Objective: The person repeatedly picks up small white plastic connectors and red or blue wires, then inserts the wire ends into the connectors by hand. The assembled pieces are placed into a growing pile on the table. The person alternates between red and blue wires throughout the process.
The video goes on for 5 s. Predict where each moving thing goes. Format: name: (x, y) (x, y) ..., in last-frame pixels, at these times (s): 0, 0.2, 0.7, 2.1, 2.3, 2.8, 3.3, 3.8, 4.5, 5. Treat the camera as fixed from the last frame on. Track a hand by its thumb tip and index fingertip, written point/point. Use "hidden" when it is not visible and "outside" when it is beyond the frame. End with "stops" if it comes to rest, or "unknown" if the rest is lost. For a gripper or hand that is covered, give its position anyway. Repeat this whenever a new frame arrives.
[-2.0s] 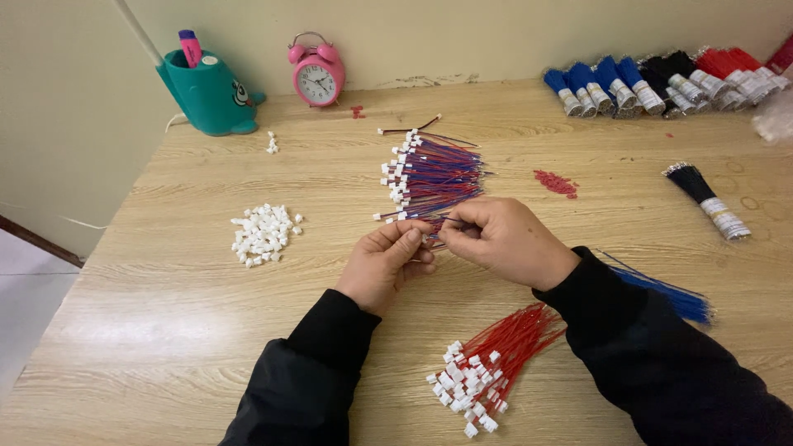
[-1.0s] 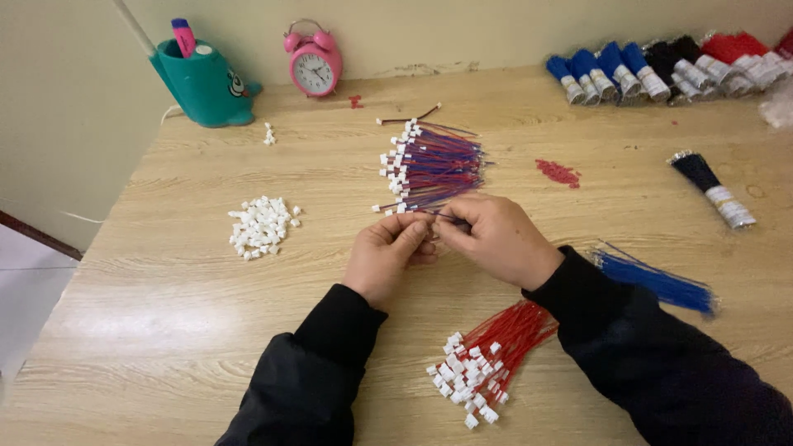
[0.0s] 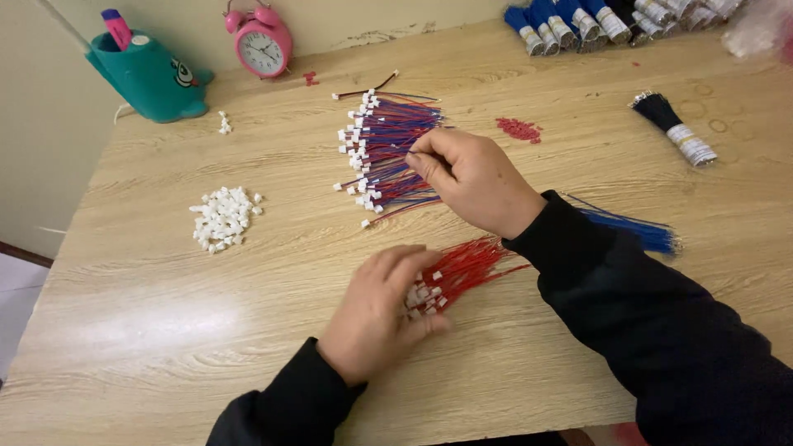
single blue wire: (428, 156) (427, 160) (425, 163) (417, 182) (414, 192) (414, 197) (416, 198) (420, 199) (411, 201) (414, 202)
red wire with white connector: hidden hidden (451, 264) (408, 207) (407, 208) (405, 208) (405, 210) (402, 210) (408, 209) (411, 210)
left hand: (453, 321)/(436, 255) (439, 278)/(435, 265) (443, 280)/(441, 275) (384, 205)/(389, 195) (383, 202)/(391, 195) (380, 200)/(389, 196) (380, 201)/(391, 196) (381, 201)/(390, 196) (360, 188)/(360, 180) (543, 314)/(558, 284)
right hand: (411, 158)/(417, 170) (414, 157)/(410, 163) (411, 160)/(408, 169) (401, 185)/(396, 184) (396, 196)/(393, 195) (399, 201)/(403, 206) (399, 201)/(403, 208) (402, 204)/(405, 212) (491, 162)/(483, 159) (586, 234)/(601, 220)

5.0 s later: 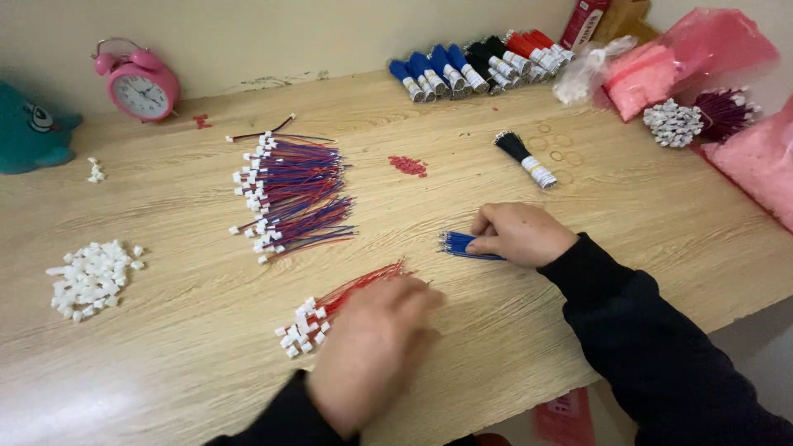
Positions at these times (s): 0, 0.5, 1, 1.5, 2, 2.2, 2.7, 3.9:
bunch of blue wires: (468, 243) (489, 220) (539, 169) (500, 144) (428, 158) (353, 194) (321, 242) (324, 242)
red wire with white connector: hidden hidden hidden hidden hidden hidden (312, 301) (294, 255)
left hand: (432, 328)/(442, 299) (522, 327)/(485, 244) (531, 324)/(481, 246) (489, 305)/(468, 223) (287, 267)/(276, 221) (293, 233)/(297, 201) (307, 308)/(306, 293) (295, 256)/(299, 250)
right hand: (470, 251)/(481, 238) (478, 225)/(491, 227) (535, 148)/(526, 147) (509, 122)/(503, 118) (422, 163)/(409, 169) (347, 194)/(338, 210) (304, 251)/(307, 258) (306, 247)/(313, 255)

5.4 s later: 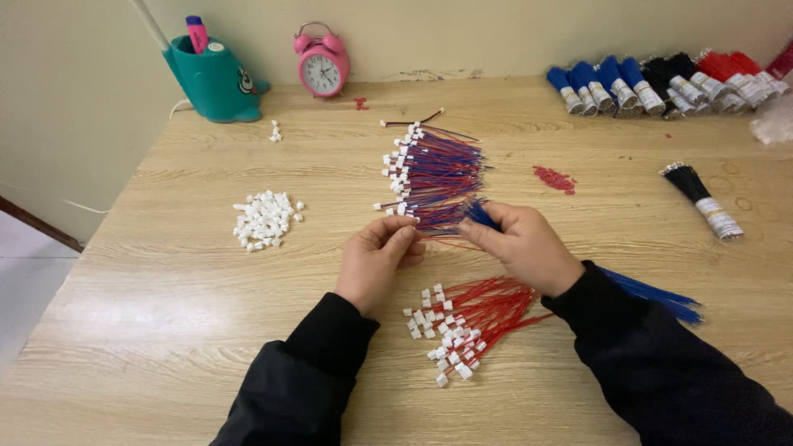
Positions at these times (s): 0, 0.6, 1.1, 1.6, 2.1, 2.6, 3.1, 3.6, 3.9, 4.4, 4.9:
bunch of blue wires: (486, 219) (497, 208) (501, 208) (467, 213) (461, 225) (461, 228) (459, 227) (453, 229) (504, 170) (467, 194) (452, 222)
red wire with white connector: hidden (492, 268) (462, 259) (454, 255) (435, 238) (435, 237) (436, 236) (434, 238) (447, 239) (443, 241) hidden
red wire with white connector: hidden hidden hidden hidden hidden hidden hidden hidden hidden (451, 285) (445, 245)
left hand: (410, 230)/(415, 223) (417, 231)/(418, 225) (414, 247)/(415, 237) (426, 254)/(424, 246) (418, 235)/(424, 227) (420, 234)/(427, 229) (419, 234)/(425, 229) (423, 234)/(427, 229) (402, 215)/(404, 209) (443, 289)/(441, 279) (434, 245)/(433, 227)
right hand: (453, 221)/(457, 228) (476, 207)/(476, 214) (483, 207)/(484, 211) (449, 215)/(445, 217) (446, 233)/(445, 233) (445, 234)/(446, 233) (446, 234)/(448, 233) (441, 234)/(441, 236) (486, 167)/(477, 176) (461, 194)/(459, 212) (449, 227)/(448, 237)

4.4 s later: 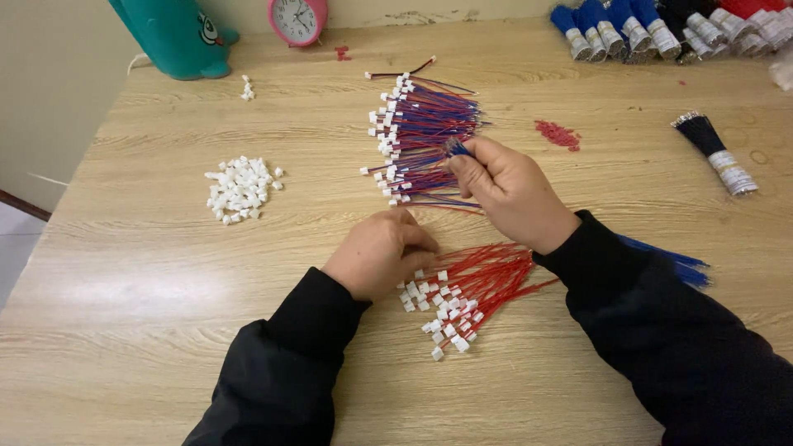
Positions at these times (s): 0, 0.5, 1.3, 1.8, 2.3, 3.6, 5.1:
bunch of blue wires: (463, 154) (447, 186) (461, 189) (461, 191) (460, 190) (452, 174) (456, 191)
red wire with white connector: (446, 254) (439, 211) (431, 204) (428, 204) (428, 203) (423, 204) hidden
red wire with white connector: hidden hidden hidden hidden hidden (442, 254) (427, 204)
left hand: (437, 259)/(435, 247) (427, 212)/(426, 191) (413, 198)/(416, 187) (411, 195)/(411, 181) (409, 197)/(410, 182) (424, 261)/(424, 249) (409, 204)/(413, 191)
right hand: (457, 154)/(454, 174) (444, 191)/(442, 203) (434, 194)/(435, 197) (440, 197)/(436, 200) (439, 201)/(441, 202) (442, 180)/(440, 191) (440, 203)/(445, 200)

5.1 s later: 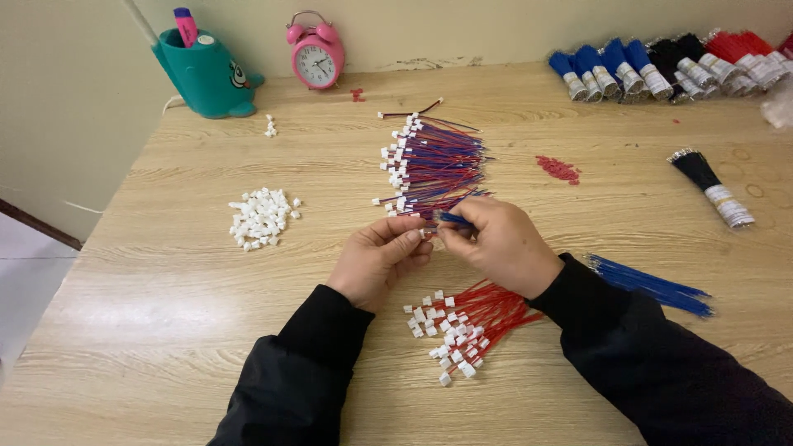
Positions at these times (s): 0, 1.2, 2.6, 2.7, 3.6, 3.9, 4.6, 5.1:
bunch of blue wires: (461, 222) (480, 186) (458, 223) (457, 220) (466, 219) stops
red wire with white connector: hidden (468, 290) (436, 236) stops
left hand: (417, 233)/(420, 221) (453, 310)/(453, 289) (423, 228)/(427, 227) (426, 229)/(429, 229) (417, 230)/(423, 221) stops
right hand: (446, 233)/(450, 230) (466, 183)/(456, 195) (436, 224)/(443, 242) (439, 219)/(443, 235) (446, 232)/(445, 227) (448, 236)/(447, 231) stops

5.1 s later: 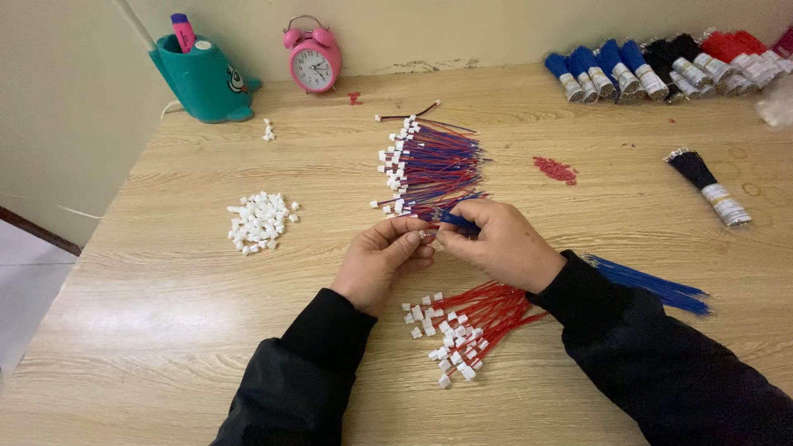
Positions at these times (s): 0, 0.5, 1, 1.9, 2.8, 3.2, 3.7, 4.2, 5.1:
bunch of blue wires: (462, 223) (457, 229) (479, 183) (446, 230) (461, 221) (464, 221) (460, 222) stops
red wire with white connector: hidden hidden hidden (453, 260) (433, 240) (435, 239) (430, 240) stops
left hand: (417, 235)/(423, 225) (425, 240)/(428, 230) (427, 276)/(433, 259) (433, 260)/(438, 246) (421, 235)/(425, 233) (420, 236)/(425, 231) stops
right hand: (443, 237)/(448, 235) (437, 236)/(446, 237) (466, 188)/(455, 192) (439, 233)/(440, 240) (437, 231)/(434, 228) (439, 234)/(436, 229) (442, 228)/(441, 228) (438, 237)/(437, 236) (442, 233)/(446, 237)

